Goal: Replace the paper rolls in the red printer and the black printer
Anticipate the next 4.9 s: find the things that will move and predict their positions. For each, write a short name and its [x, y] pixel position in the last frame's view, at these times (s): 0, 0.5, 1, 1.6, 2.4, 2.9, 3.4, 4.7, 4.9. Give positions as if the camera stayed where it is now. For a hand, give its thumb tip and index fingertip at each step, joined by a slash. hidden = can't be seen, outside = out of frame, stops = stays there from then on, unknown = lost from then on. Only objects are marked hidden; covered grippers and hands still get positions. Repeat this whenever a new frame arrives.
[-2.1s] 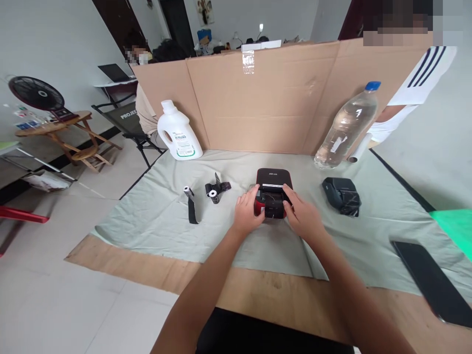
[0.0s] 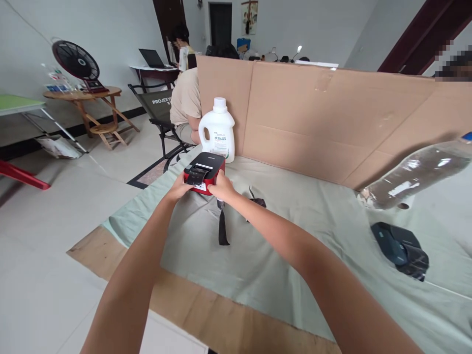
small black printer: [399, 248] [399, 248] [400, 248] [343, 242] [339, 254] [336, 253] stops
paper roll with glossy black strip: [417, 262] [417, 262] [417, 260] [354, 253] [343, 271] [340, 268] [339, 267] stops
right hand: [208, 187]/[212, 177] [236, 197]/[234, 180] [396, 255]/[430, 252] [336, 251]/[363, 244] [350, 256]/[376, 239] [368, 254]/[367, 239] [366, 253]/[363, 240] [363, 253]/[360, 241] [361, 252]/[353, 241]

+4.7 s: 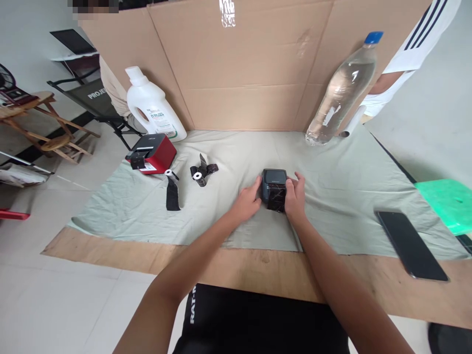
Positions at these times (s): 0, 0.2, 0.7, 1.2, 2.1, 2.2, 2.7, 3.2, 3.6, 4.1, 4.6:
left hand: [258, 199]/[261, 174] [256, 200]/[259, 173] [254, 197]/[253, 171] [254, 197]/[252, 170] [255, 194]/[260, 171] [255, 194]/[261, 172] [255, 193]/[263, 175] [256, 192]/[263, 177] [255, 193]/[264, 176] [265, 188]/[266, 164] [264, 189]/[264, 163]

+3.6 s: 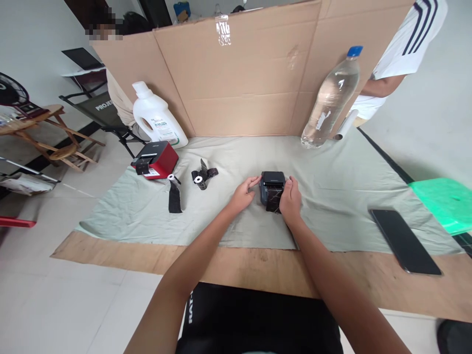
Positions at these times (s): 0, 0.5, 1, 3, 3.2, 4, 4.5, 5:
small black printer: [272, 190] [272, 186] [273, 186] hidden [268, 176] [266, 183] [268, 183] [277, 189]
paper roll with matte black strip: [174, 189] [174, 189] [174, 189] [174, 189] [174, 189] [172, 185] [162, 185] [255, 180]
paper roll with glossy black strip: [274, 200] [274, 196] [274, 196] [212, 170] [177, 180] [189, 189] [185, 185] [185, 185]
left hand: [253, 194]/[260, 177] [262, 189]/[263, 166] [261, 190]/[261, 166] unknown
right hand: [290, 179]/[288, 175] [291, 180]/[289, 176] [292, 179]/[289, 177] [196, 142]/[213, 158] [161, 172]/[183, 178] [170, 176]/[176, 175] [161, 182]/[159, 178] [260, 173]/[263, 170]

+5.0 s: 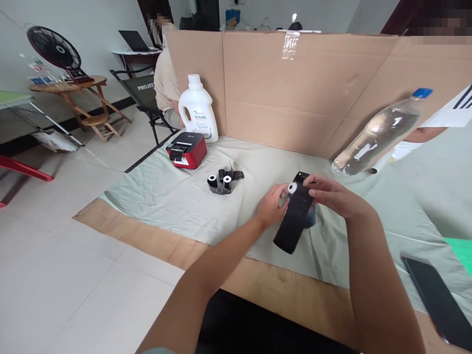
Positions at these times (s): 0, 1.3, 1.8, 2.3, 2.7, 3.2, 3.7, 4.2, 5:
small black printer: [309, 211] [305, 205] [305, 204] [303, 202] [302, 200] [302, 201] [300, 204] [298, 206] [297, 207]
paper roll with matte black strip: [298, 199] [301, 200] [301, 200] [301, 199] [301, 204] [304, 220] [307, 224] [305, 226] [303, 228]
left hand: [292, 200]/[294, 188] [289, 199]/[296, 191] [288, 199]/[295, 193] [288, 200]/[295, 194] [288, 202]/[298, 195] [294, 222]/[311, 214] [297, 226]/[312, 225] [294, 227]/[310, 226] [294, 227]/[309, 227]
right hand: [307, 193]/[306, 190] [305, 197]/[306, 194] [308, 196]/[302, 193] [307, 197]/[300, 192] [305, 196]/[301, 195] [313, 187]/[307, 180] [314, 202]/[310, 195] [309, 200]/[308, 197] [289, 199]/[301, 196]

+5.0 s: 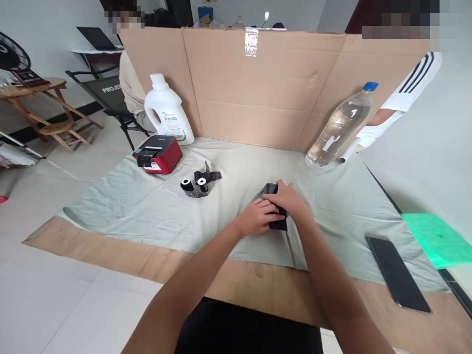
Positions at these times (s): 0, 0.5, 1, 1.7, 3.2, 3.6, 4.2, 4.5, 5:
red printer with black lid: [159, 154] [159, 154] [159, 154] [159, 154] [153, 153] [178, 134] [269, 182] stops
small black printer: [273, 202] [336, 194] stops
paper roll with matte black strip: [278, 221] [343, 211] [348, 211] [348, 213] [348, 207] stops
paper roll with glossy black strip: [145, 159] [145, 159] [145, 159] [145, 159] [143, 159] [167, 147] [266, 193] stops
left hand: [270, 221]/[284, 219] [268, 216]/[275, 205] [268, 217]/[275, 205] [267, 209]/[273, 204] [135, 151]/[139, 153] [155, 139]/[161, 133] [252, 187]/[253, 175] [253, 188]/[253, 178] [254, 190]/[251, 177]
right hand: [264, 195]/[276, 190] [326, 186]/[340, 176] [329, 186]/[346, 177] [327, 186]/[356, 174] [147, 166]/[170, 144] [165, 155]/[198, 125] [263, 193]/[278, 174] [263, 194]/[279, 174] [264, 199]/[288, 181]

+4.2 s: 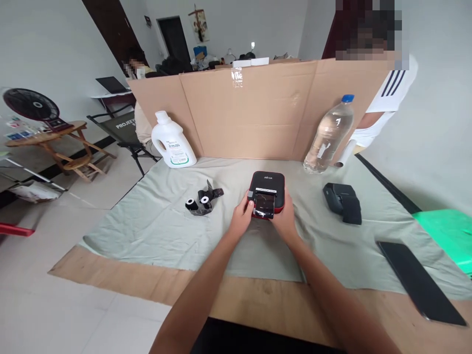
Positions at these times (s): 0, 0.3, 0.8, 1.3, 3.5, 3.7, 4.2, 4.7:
paper roll with glossy black strip: [264, 205] [264, 205] [265, 206] [267, 208] [266, 203] [266, 201] [243, 181] [167, 194]
left hand: [251, 200]/[252, 188] [253, 201]/[252, 191] [254, 203]/[250, 191] [255, 206]/[251, 195] [266, 196]/[270, 196] [266, 197]/[270, 196] [234, 178]/[231, 171] [169, 200]/[162, 202]
right hand: [261, 205]/[274, 185] [262, 206]/[275, 186] [265, 210]/[286, 190] [266, 211]/[285, 190] stops

